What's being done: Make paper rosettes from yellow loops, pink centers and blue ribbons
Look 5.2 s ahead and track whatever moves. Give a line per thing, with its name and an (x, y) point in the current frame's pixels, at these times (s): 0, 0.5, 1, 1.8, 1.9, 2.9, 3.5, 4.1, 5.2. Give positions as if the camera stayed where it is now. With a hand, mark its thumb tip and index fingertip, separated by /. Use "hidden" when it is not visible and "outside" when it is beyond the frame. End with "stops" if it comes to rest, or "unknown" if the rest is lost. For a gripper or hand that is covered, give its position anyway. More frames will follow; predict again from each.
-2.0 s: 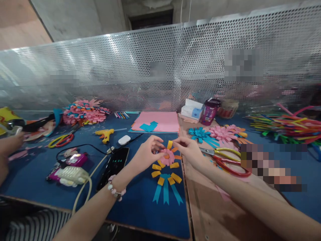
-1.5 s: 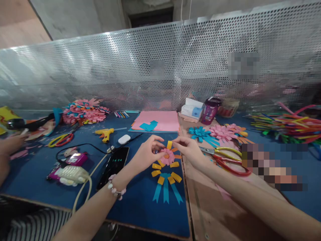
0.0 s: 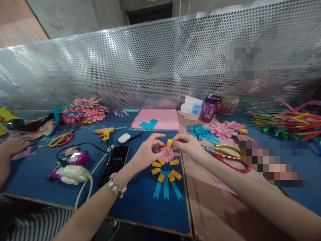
pink paper flower: (167, 154) (167, 152) (167, 148) (166, 147) (166, 147) (164, 147) (168, 151) (167, 151) (169, 149)
yellow paper loop: (169, 143) (171, 143) (174, 144) (174, 146) (174, 148) (173, 153) (176, 148) (169, 141) (171, 139)
left hand: (167, 151)/(166, 137) (166, 150)/(165, 134) (163, 148)/(164, 133) (162, 148)/(164, 134) (162, 148)/(163, 134) (161, 151)/(162, 138) (165, 152)/(164, 134) (167, 146)/(159, 131) (158, 138)/(156, 132)
right hand: (171, 142)/(172, 144) (172, 143)/(173, 145) (175, 144)/(172, 147) (176, 145)/(170, 146) (176, 146)/(170, 147) (177, 152)/(173, 151) (177, 147)/(173, 150) (169, 147)/(171, 146) (170, 144)/(172, 147)

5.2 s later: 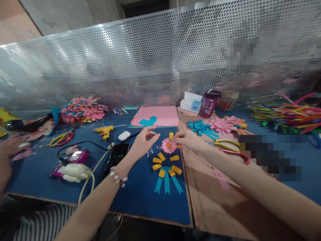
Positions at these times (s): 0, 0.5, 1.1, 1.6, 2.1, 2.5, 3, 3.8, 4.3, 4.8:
yellow paper loop: (175, 158) (175, 158) (175, 158) (175, 158) (173, 155) (171, 152) (121, 117) (126, 120) stops
yellow hot glue gun: (104, 131) (104, 130) (103, 123) (152, 107) (157, 109) (155, 109) (149, 113) (142, 123) stops
left hand: (158, 135)/(156, 128) (121, 133)/(118, 133) (109, 126)/(101, 123) (148, 124)/(145, 120) (179, 158)/(177, 153) (176, 154)/(173, 151) (119, 115)/(119, 112) (126, 118)/(125, 117) stops
right hand: (169, 140)/(172, 143) (171, 139)/(175, 143) (175, 134)/(171, 136) (143, 112)/(144, 116) (152, 116)/(152, 117) (152, 118)/(151, 116) (148, 123)/(147, 121) (142, 129)/(145, 135) stops

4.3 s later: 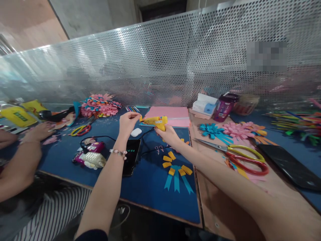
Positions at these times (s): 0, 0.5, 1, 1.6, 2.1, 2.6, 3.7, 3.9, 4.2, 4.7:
yellow paper loop: (140, 118) (140, 118) (140, 119) (139, 117) (128, 110) (141, 115) (191, 147) (193, 145) stops
yellow hot glue gun: (156, 122) (156, 122) (157, 122) (158, 118) (130, 121) hidden (129, 124) stops
left hand: (141, 116)/(140, 116) (141, 116)/(140, 115) (140, 116)/(140, 116) (138, 114)/(137, 113) (124, 107)/(124, 106) (139, 113)/(135, 107) (186, 142)/(186, 135) (181, 145)/(177, 143) (180, 143)/(177, 142) (183, 144)/(179, 142)
right hand: (155, 128)/(158, 134) (155, 128)/(158, 134) (156, 129)/(158, 134) (155, 122)/(156, 127) (124, 120)/(126, 118) unknown

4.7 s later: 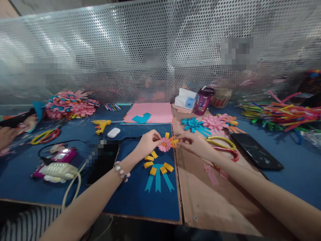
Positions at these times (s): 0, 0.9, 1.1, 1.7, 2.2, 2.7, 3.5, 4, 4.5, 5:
pink paper flower: (165, 145) (165, 145) (165, 144) (165, 143) (166, 140) (172, 149) (172, 150) (171, 149) stops
yellow paper loop: (167, 136) (167, 135) (167, 135) (168, 135) (169, 139) (175, 158) (176, 161) (174, 157) (174, 155) (171, 150)
left hand: (164, 141)/(160, 139) (165, 141)/(161, 140) (165, 140)/(160, 139) (165, 140)/(161, 139) (164, 140)/(163, 134) (164, 153)/(170, 152) (165, 155)/(170, 154) (165, 152)/(169, 151) (167, 150)/(171, 148) (167, 148)/(170, 147)
right hand: (178, 143)/(176, 141) (176, 142)/(175, 142) (176, 142)/(175, 141) (176, 142)/(174, 137) (172, 149)/(174, 133) (176, 152)/(177, 146) (181, 153)/(178, 150) (177, 153)/(177, 145) (181, 150)/(177, 147) (175, 150)/(174, 141)

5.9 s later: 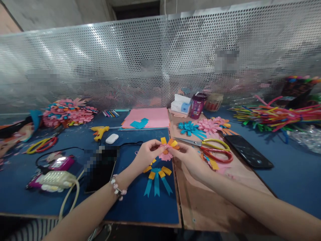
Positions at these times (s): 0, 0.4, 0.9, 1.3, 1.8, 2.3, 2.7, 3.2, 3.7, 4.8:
pink paper flower: (166, 153) (165, 153) (163, 155) (161, 155) (160, 152) (161, 153) (162, 155) (163, 157) (162, 159) (159, 158)
yellow paper loop: (164, 141) (163, 141) (160, 144) (159, 143) (158, 141) (162, 143) (162, 146) (161, 148) stops
yellow paper loop: (174, 144) (174, 145) (171, 145) (170, 146) (169, 144) (170, 148) stops
left hand: (167, 147)/(165, 148) (167, 147)/(164, 149) (166, 147)/(162, 150) (165, 146)/(160, 151) (164, 144)/(161, 146) (164, 147)/(163, 142) (161, 147)/(162, 145) (161, 150)/(162, 150) (160, 152)/(161, 151) (151, 155)/(154, 154)
right hand: (169, 148)/(166, 149) (168, 148)/(166, 151) (170, 146)/(169, 148) (169, 148)/(167, 148) (169, 148)/(167, 144) (166, 149)/(165, 143) (166, 150)/(165, 144) (165, 152)/(165, 143) (164, 154)/(163, 143) (163, 150)/(165, 145)

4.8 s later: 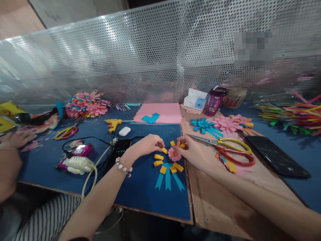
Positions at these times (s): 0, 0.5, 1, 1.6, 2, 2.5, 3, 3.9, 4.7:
pink paper flower: (175, 153) (171, 146) (175, 144) (174, 144) stops
yellow paper loop: (173, 143) (174, 137) stops
yellow paper loop: (183, 146) (180, 140) hidden hidden hidden (183, 140) stops
yellow paper loop: (165, 151) (164, 150) (164, 150) (164, 150) (164, 150) (139, 122) (118, 116) stops
yellow hot glue gun: (113, 124) (113, 124) (126, 115) (145, 101) (152, 103) (149, 107) (137, 115) (135, 117) (135, 117)
left hand: (162, 150)/(165, 149) (145, 136)/(145, 131) unknown
right hand: (176, 145)/(177, 141) (174, 140)/(177, 137) (178, 135)/(179, 128) (137, 103)/(136, 110) (143, 107)/(144, 111) (143, 113)/(145, 113) (133, 119)/(135, 120) (133, 121)/(136, 125) (134, 122)/(136, 126)

